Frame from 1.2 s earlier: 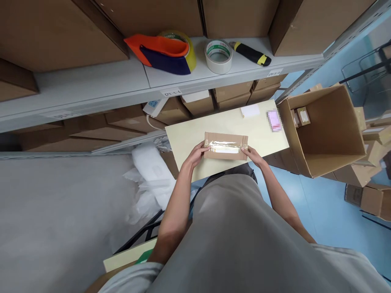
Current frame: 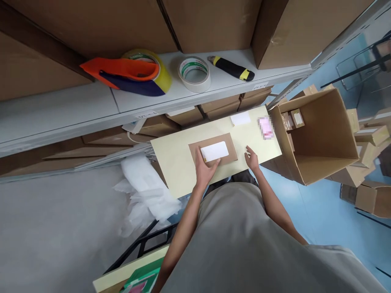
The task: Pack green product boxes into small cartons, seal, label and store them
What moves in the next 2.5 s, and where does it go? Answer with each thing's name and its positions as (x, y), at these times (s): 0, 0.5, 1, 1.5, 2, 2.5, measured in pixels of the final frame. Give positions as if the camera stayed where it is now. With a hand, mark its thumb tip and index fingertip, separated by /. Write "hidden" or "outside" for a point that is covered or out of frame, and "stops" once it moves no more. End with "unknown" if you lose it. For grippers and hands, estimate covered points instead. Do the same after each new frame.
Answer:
white label sheet: (241, 119) (241, 119) (237, 118) (238, 117) (244, 112) (253, 110)
left hand: (219, 159)/(197, 145) (242, 126)/(232, 122) (234, 125)/(232, 125) (232, 122)/(231, 123) (251, 120)/(249, 114) (250, 127)/(246, 118)
right hand: (243, 153)/(244, 146) (247, 121)/(247, 120) (245, 120)/(244, 118) (246, 118)/(244, 117) (248, 108)/(247, 109) (259, 102)/(255, 107)

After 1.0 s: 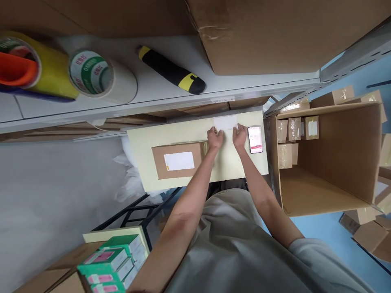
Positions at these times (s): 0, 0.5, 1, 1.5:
white label sheet: (225, 122) (225, 122) (228, 121) (244, 118)
left hand: (221, 130)/(219, 130) (217, 127)/(216, 128) (236, 132)/(237, 123) (239, 136)/(238, 123)
right hand: (235, 126)/(236, 123) (236, 125)/(235, 123) (233, 117)/(237, 115) (253, 110)/(250, 114)

